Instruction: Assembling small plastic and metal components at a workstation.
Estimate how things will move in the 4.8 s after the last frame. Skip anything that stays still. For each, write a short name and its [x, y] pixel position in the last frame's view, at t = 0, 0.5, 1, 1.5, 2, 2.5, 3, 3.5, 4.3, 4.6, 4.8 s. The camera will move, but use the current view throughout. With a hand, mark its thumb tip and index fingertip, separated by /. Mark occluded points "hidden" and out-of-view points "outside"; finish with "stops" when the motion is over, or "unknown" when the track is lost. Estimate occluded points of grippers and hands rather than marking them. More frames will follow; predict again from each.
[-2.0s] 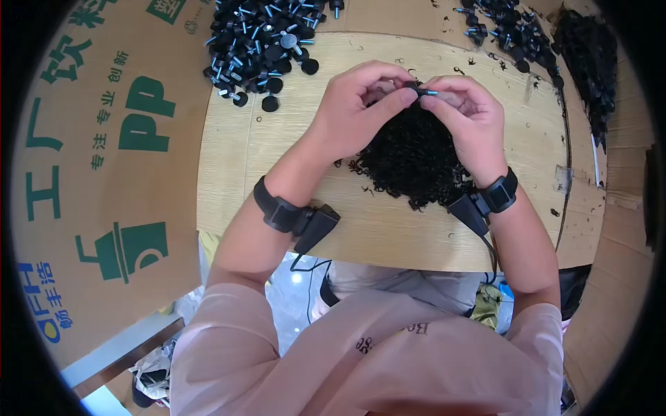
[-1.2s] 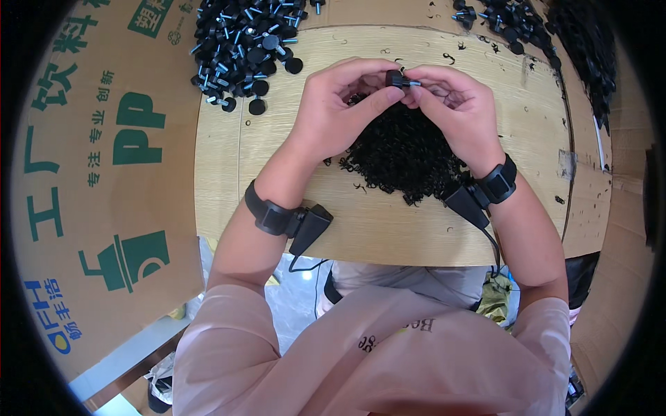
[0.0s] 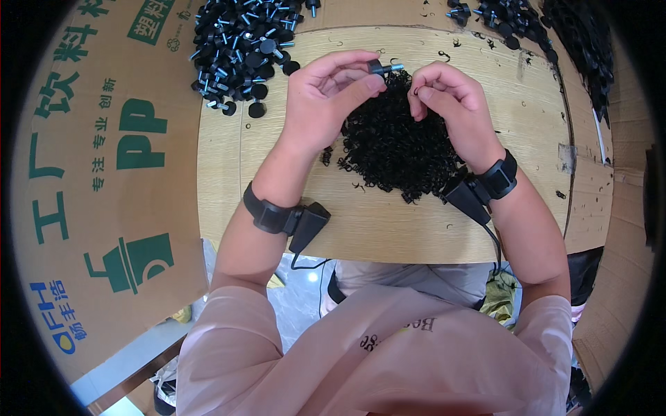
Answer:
black rubber foot with threaded stud: [381, 68] [393, 85] [392, 87] [402, 107] [393, 91] [397, 95] [400, 102] [401, 103] [390, 74] [375, 65] [390, 71]
left hand: [376, 84]/[374, 55] [382, 92]/[389, 70] [387, 95]/[391, 74] [392, 115]/[408, 95] [384, 110]/[389, 85] [383, 106]/[395, 83] [388, 110]/[392, 96] [390, 120]/[392, 105] [388, 91]/[388, 64] [371, 83]/[369, 54] [384, 89]/[382, 59]
right hand: [418, 91]/[410, 91] [407, 96]/[400, 80] [406, 96]/[397, 83] [410, 96]/[408, 96] [410, 91]/[406, 91] [423, 77]/[418, 78] [424, 79]/[413, 81] [417, 78]/[407, 82] unknown

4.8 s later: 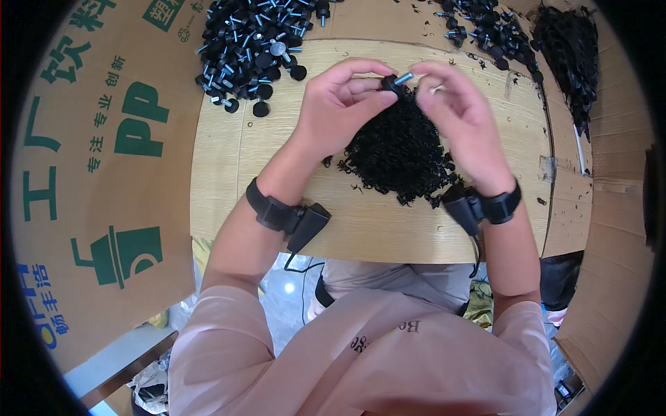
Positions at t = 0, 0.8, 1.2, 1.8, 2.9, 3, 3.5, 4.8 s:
black rubber foot with threaded stud: [394, 83] [399, 95] [231, 59] [239, 60] hidden hidden hidden hidden
handful of black rubber feet with studs: hidden hidden hidden [537, 48] [502, 35] [498, 35] [504, 37] [544, 57]
left hand: [387, 99]/[389, 72] [396, 109]/[398, 92] [241, 49]/[231, 54] [253, 50]/[245, 46] [321, 64]/[322, 60] [323, 66]/[323, 60] [327, 68]/[328, 63] [347, 76]/[347, 72]
right hand: [423, 95]/[420, 71] [431, 101]/[423, 100] [419, 120]/[418, 109] [425, 132]/[402, 124] [489, 36]/[496, 25] [488, 39]/[496, 28] [498, 40]/[500, 26] [535, 58]/[534, 48]

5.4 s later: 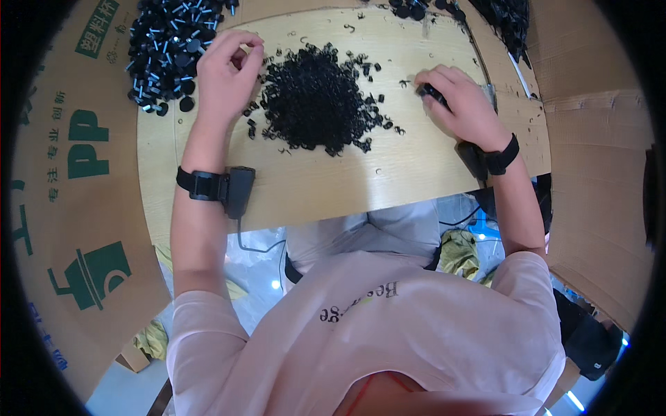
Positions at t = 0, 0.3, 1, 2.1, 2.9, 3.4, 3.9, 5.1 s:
handful of black rubber feet with studs: [432, 93] [431, 95] [444, 95] [449, 93] stops
black rubber foot with threaded stud: hidden hidden [397, 79] [324, 63] [327, 78] [313, 64] [312, 72] [285, 39]
left hand: [260, 47]/[259, 43] [265, 50]/[265, 47] [269, 52]/[268, 46] [310, 73]/[309, 56] [311, 84]/[320, 65] [303, 77]/[303, 49] [309, 77]/[305, 59] [277, 48]/[272, 25]
right hand: [435, 99]/[425, 83] [438, 99]/[422, 72] [437, 85]/[429, 62] [328, 72]/[321, 56] [334, 55]/[323, 62] [326, 70]/[313, 58] [325, 66]/[316, 66] [567, 45]/[562, 31]

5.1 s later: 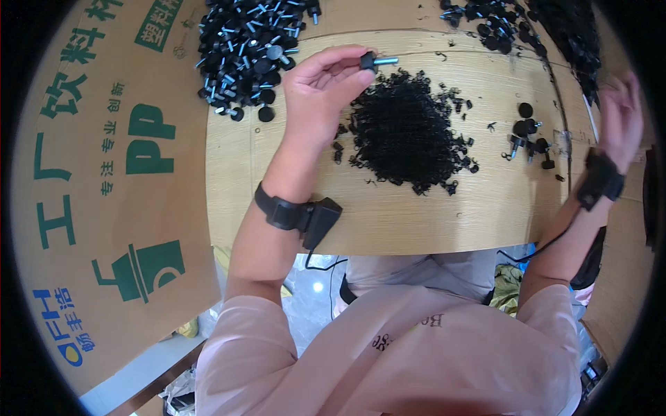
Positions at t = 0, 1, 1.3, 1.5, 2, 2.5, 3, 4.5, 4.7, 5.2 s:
black rubber foot with threaded stud: [374, 62] [397, 80] [350, 48] [346, 58] [357, 64] [230, 66] hidden hidden hidden hidden
black rubber foot with threaded stud: [532, 126] [532, 126] [532, 126] [532, 126] [532, 126] [532, 126] hidden [396, 103] [393, 103] [396, 88]
left hand: [367, 73]/[361, 47] [378, 75]/[385, 69] [353, 59]/[338, 42] [347, 70]/[336, 50] [332, 56]/[355, 39] [242, 57]/[226, 52] [301, 55]/[299, 52] [389, 87]/[394, 89] [392, 88]/[395, 91] [394, 105]/[394, 77]

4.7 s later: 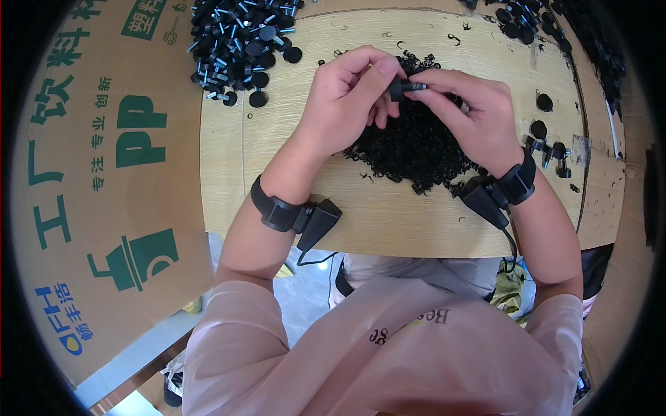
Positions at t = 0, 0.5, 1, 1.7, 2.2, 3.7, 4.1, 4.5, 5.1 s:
black rubber foot with threaded stud: [403, 88] [408, 72] [406, 76] [413, 88] [412, 80] [415, 90] [410, 82] [408, 84] [418, 100]
left hand: [400, 72]/[404, 76] [403, 92]/[404, 59] [404, 93]/[402, 62] [404, 107]/[408, 73] [397, 98]/[408, 64] [404, 100]/[418, 73] [401, 92]/[409, 68] [402, 91]/[408, 70] [407, 109]/[420, 85]
right hand: [424, 95]/[418, 77] [429, 87]/[418, 67] [430, 90]/[418, 73] [431, 89]/[424, 82] [431, 95]/[421, 80] [437, 81]/[424, 82] [430, 93]/[415, 77] [430, 97]/[415, 82] [431, 94]/[425, 92]

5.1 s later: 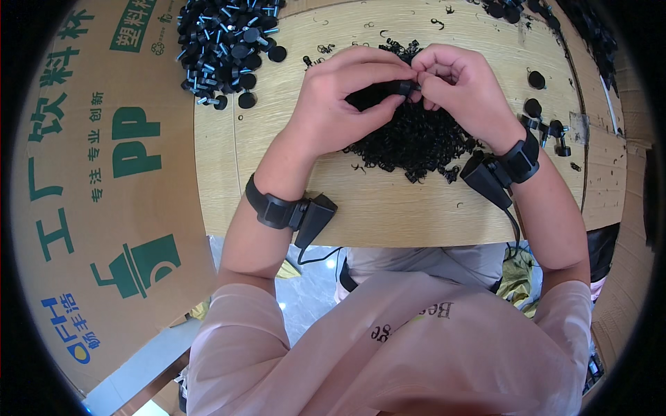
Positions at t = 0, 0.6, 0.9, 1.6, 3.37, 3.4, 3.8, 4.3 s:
black rubber foot with threaded stud: [405, 87] [393, 69] [399, 76] [394, 67] [397, 64] [396, 64] [387, 57] [400, 76]
left hand: [394, 97]/[404, 71] [385, 79]/[391, 54] [391, 90]/[400, 62] [378, 83]/[383, 55] [393, 89]/[392, 57] [391, 87]/[389, 53] [384, 81]/[383, 47] [390, 96]/[394, 66]
right hand: [417, 80]/[411, 78] [410, 80]/[399, 69] [413, 75]/[408, 79] [422, 62]/[410, 71] [419, 77]/[409, 77] [420, 76]/[409, 76] [434, 56]/[427, 55] [480, 28]/[465, 30]

